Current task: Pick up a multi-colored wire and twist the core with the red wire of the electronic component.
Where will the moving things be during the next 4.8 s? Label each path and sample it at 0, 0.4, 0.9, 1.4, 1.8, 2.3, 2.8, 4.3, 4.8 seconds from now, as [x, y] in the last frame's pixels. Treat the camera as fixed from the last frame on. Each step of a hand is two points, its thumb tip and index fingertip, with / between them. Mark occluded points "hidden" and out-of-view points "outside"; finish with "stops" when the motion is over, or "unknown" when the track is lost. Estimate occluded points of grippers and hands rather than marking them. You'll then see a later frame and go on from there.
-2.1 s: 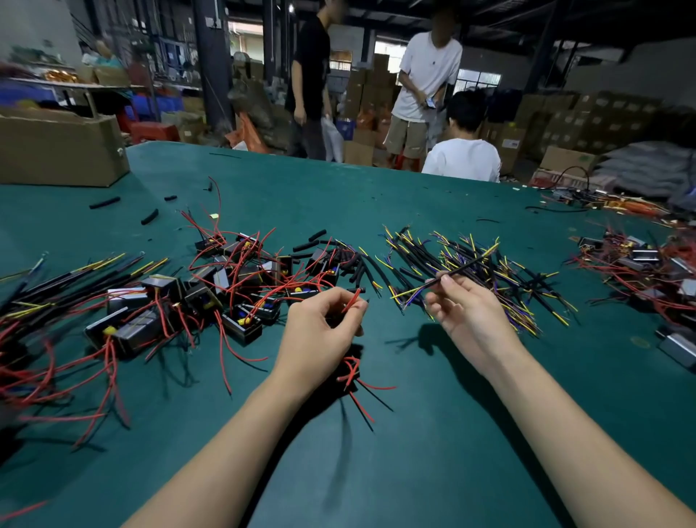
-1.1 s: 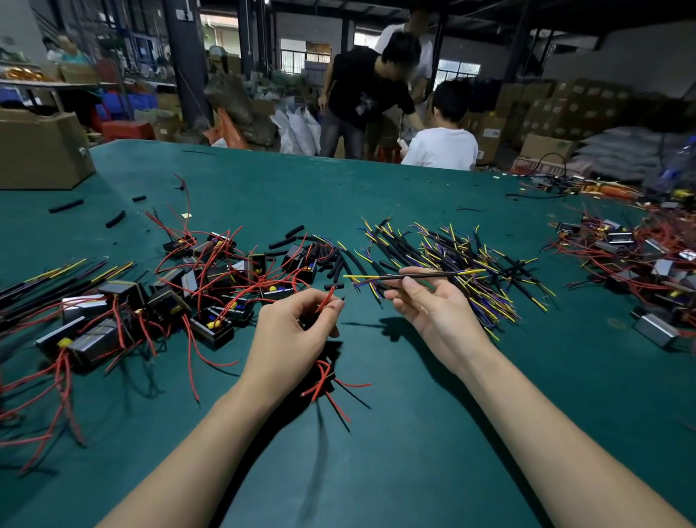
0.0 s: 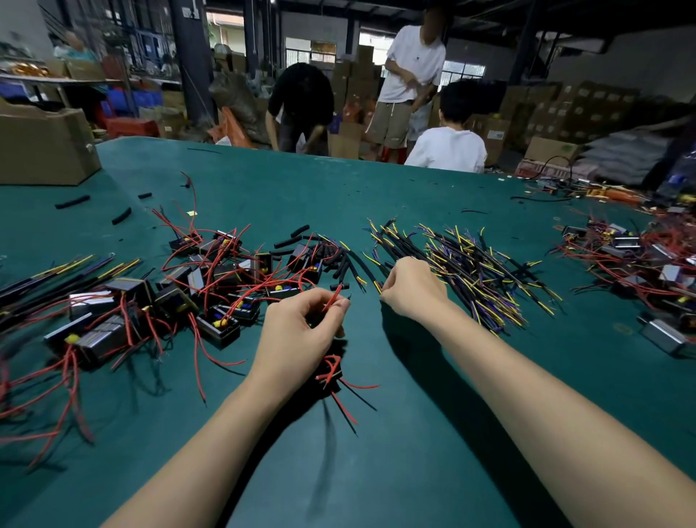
black electronic component with red wires: [328, 359] [329, 366] [328, 365] [325, 369] [324, 374] [328, 372] [328, 377] [309, 387] [313, 383]
black-sleeved multi-colored wire with ring terminal: [387, 280] [414, 333] [376, 303] [382, 323] [390, 310] [389, 312] [391, 314] [424, 320] [401, 336]
left hand: [344, 300]/[347, 312] [344, 299]/[346, 313] [345, 299]/[347, 308] [343, 299]/[346, 301] [345, 300]/[348, 305] [357, 308]/[356, 315] [347, 299]/[350, 307] [353, 319]/[341, 337] [360, 317]/[360, 319]
right hand: [392, 293]/[387, 288] [453, 333]/[461, 329] [374, 296]/[370, 300] [358, 320]/[355, 326] [360, 308]/[357, 313] [369, 299]/[362, 308] [364, 306]/[363, 313] [364, 323]/[360, 325] [368, 321]/[371, 327]

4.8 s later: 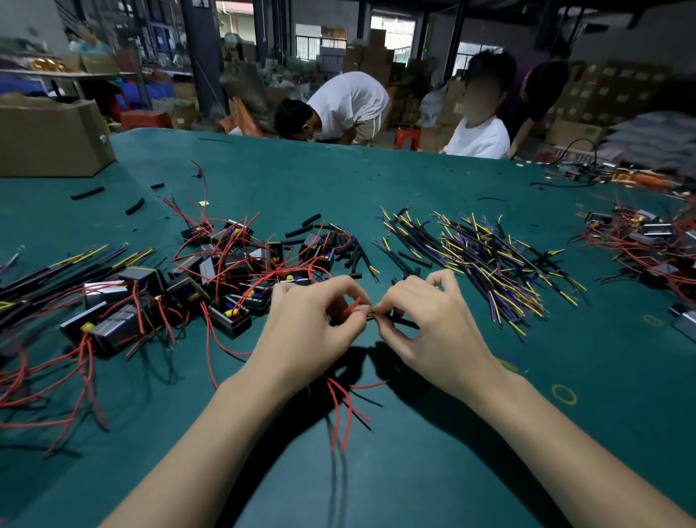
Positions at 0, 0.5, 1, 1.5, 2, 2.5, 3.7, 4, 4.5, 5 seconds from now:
black electronic component with red wires: [324, 372] [328, 384] [339, 377] [346, 371] [330, 373] [338, 369] [330, 375] [321, 366] stops
black-sleeved multi-colored wire with ring terminal: [414, 326] [410, 319] [406, 312] [402, 305] [400, 312] [421, 305] [409, 308] [411, 303] [405, 307] [419, 316]
left hand: [372, 306]/[372, 308] [366, 312]/[359, 321] [365, 300]/[369, 309] [374, 301]/[375, 317] [368, 294]/[371, 302] [370, 301]/[371, 316] [371, 306]/[366, 314] [366, 308]/[364, 320] [363, 296]/[365, 305] [371, 305]/[379, 307]
right hand: [380, 310]/[383, 317] [379, 308]/[386, 323] [383, 293]/[387, 310] [388, 290]/[397, 308] [377, 303]/[376, 296] [381, 301]/[381, 303] [374, 303]/[377, 315] [381, 298]/[383, 306] [371, 307]/[368, 311] [372, 319]/[376, 319]

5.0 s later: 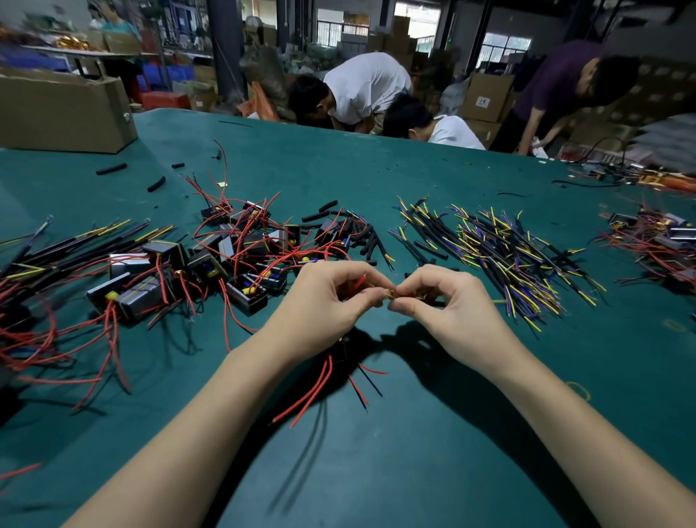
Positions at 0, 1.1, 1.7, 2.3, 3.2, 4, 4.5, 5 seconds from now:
black electronic component with red wires: [335, 347] [330, 346] [331, 351] [337, 362] [348, 346] [339, 338] stops
left hand: [385, 289]/[393, 291] [391, 306]/[393, 304] [398, 297]/[393, 301] [397, 308]/[391, 314] [381, 271]/[385, 281] [385, 283]/[386, 276] [376, 282]/[380, 285] [382, 288]/[390, 289]
right hand: [386, 304]/[390, 303] [391, 313]/[392, 309] [394, 299]/[396, 306] [392, 298]/[397, 312] [393, 283]/[396, 293] [396, 286]/[394, 291] stops

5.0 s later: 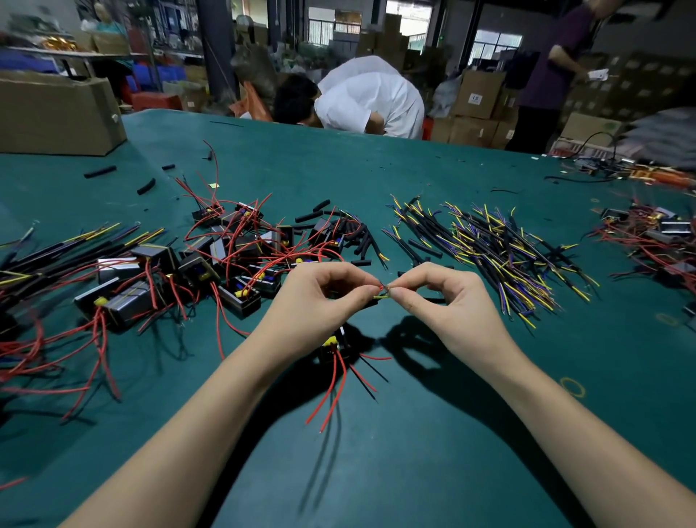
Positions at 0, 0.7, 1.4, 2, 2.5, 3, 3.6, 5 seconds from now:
black electronic component with red wires: [333, 340] [332, 341] [333, 359] [335, 358] [340, 358] [335, 356] [334, 357] [318, 353]
black-sleeved multi-colored wire with ring terminal: [436, 300] [432, 298] [420, 305] [433, 305] [426, 308] [427, 305] [430, 310] [427, 313]
left hand: [375, 289]/[384, 289] [375, 278]/[377, 294] [371, 283]/[362, 306] [387, 295]/[387, 286] [381, 290]/[381, 291] [378, 305]/[380, 302] [376, 303]/[382, 304] [369, 300]/[352, 313]
right hand: [389, 291]/[388, 292] [385, 292]/[383, 291] [385, 300]/[386, 305] [391, 294]/[392, 301] [392, 297]/[395, 304] [387, 296]/[386, 300] [390, 298]/[391, 302] [383, 298]/[385, 310]

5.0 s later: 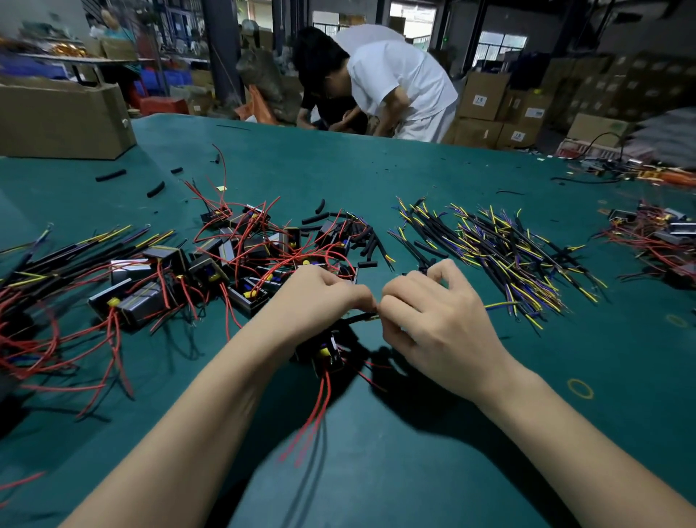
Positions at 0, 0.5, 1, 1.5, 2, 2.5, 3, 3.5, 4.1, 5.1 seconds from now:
black electronic component with red wires: [325, 352] [337, 355] [346, 361] [344, 355] [337, 357] [334, 354] [341, 348] [345, 345] [338, 341] [334, 350]
black-sleeved multi-colored wire with ring terminal: [433, 312] [433, 315] [437, 306] [434, 310] [435, 314] [432, 312] [437, 302] [444, 287] [445, 288] [437, 289]
left hand: [376, 299]/[358, 312] [392, 294]/[393, 288] [381, 289]/[382, 295] [387, 297]/[384, 295] [385, 303]/[383, 293] [388, 291]/[386, 294] [368, 301]/[366, 303] [364, 307]/[353, 304] [368, 283]/[386, 269] [386, 285]/[395, 283]
right hand: [390, 298]/[391, 309] [396, 304]/[399, 307] [402, 290]/[402, 304] [394, 299]/[395, 305] [392, 300]/[392, 308] [391, 301]/[390, 306] [396, 297]/[389, 294] [413, 288]/[411, 287] [407, 287]/[399, 286] [399, 295]/[398, 280]

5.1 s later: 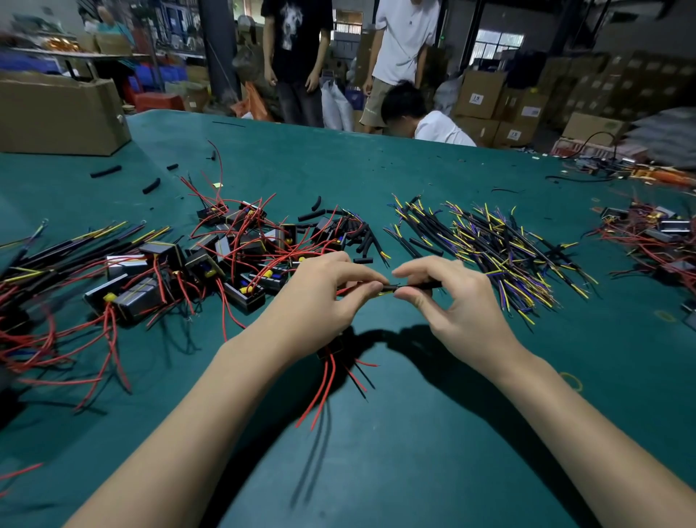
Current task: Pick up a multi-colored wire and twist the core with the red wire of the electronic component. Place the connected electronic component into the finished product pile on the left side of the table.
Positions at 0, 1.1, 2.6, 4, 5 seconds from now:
black electronic component with red wires: [331, 345] [333, 341] [326, 346] outside [20, 389]
black-sleeved multi-colored wire with ring terminal: [432, 285] [442, 288] [435, 300] outside [76, 269]
left hand: [381, 281]/[390, 279] [384, 297]/[373, 273] [380, 305]/[377, 286] unknown
right hand: [394, 291]/[394, 277] [397, 283]/[398, 296] [396, 299]/[394, 302] outside [151, 265]/[192, 266]

